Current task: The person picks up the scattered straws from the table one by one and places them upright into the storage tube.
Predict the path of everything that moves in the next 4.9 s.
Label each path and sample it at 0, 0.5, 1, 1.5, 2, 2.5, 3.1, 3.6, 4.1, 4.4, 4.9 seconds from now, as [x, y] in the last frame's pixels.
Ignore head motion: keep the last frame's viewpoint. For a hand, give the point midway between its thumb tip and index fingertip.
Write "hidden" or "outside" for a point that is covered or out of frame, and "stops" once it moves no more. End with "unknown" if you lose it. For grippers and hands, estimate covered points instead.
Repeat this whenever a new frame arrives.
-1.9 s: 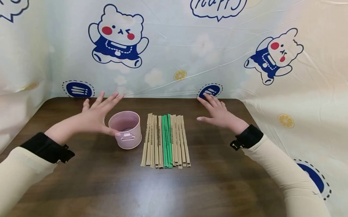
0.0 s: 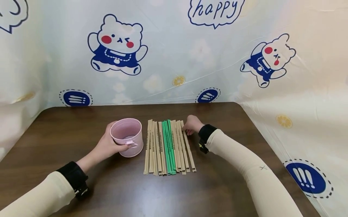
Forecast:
brown paper-wrapped straw: [188, 146] [188, 146] [187, 145] [188, 142] [192, 126] [192, 106] [175, 88] [146, 101] [137, 118] [138, 125] [142, 126]
right hand: [180, 130] [179, 131] [179, 130] [182, 127] [186, 110] [189, 91] [172, 75] [144, 90] [134, 111] [135, 122] [140, 123]

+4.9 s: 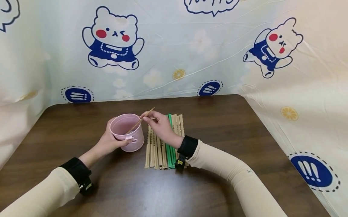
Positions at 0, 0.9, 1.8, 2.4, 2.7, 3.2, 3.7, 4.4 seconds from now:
brown paper-wrapped straw: [183, 140] [183, 140] [183, 140] [184, 140] [185, 140] [188, 138] [189, 138] [189, 126]
right hand: [137, 118] [159, 112] [177, 119] [178, 124] [178, 124] [177, 122] [177, 122] [180, 109]

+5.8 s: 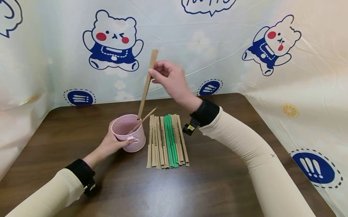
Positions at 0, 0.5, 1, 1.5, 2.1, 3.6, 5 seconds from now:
brown paper-wrapped straw: [147, 84] [139, 106] [139, 114] [139, 118] [140, 121] stops
right hand: [145, 71] [135, 95] [134, 107] [137, 112] [140, 118] [176, 124] [176, 124]

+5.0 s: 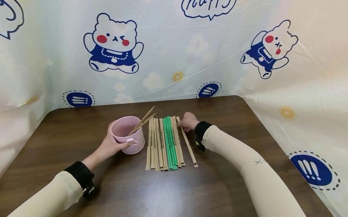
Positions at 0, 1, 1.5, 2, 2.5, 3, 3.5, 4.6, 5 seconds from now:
brown paper-wrapped straw: [186, 141] [182, 94] [174, 71] [155, 74] [142, 90] [138, 109] [139, 114] [141, 117] [141, 117]
right hand: [175, 126] [176, 77] [173, 56] [154, 58] [140, 76] [133, 98] [136, 107] [155, 87] [168, 93]

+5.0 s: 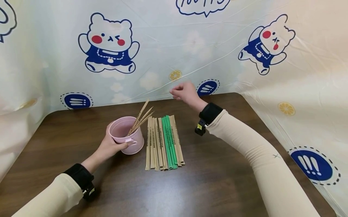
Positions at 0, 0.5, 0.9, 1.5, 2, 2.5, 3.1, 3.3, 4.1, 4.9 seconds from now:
brown paper-wrapped straw: [178, 140] [178, 140] [177, 139] [179, 138] [185, 133] [182, 127] [180, 115] [179, 110] [164, 76] [139, 79]
right hand: [165, 92] [171, 122] [171, 126] [171, 126] [174, 120] [173, 113] [174, 101] [174, 96] [161, 63] [135, 70]

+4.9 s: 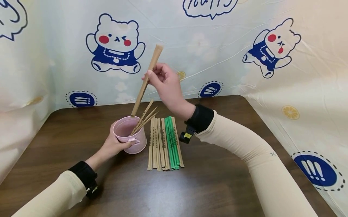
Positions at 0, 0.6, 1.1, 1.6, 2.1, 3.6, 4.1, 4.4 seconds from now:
brown paper-wrapped straw: [146, 81] [139, 112] [140, 115] stops
right hand: [142, 71] [134, 109] [138, 110] [141, 116] [141, 115] [172, 125] stops

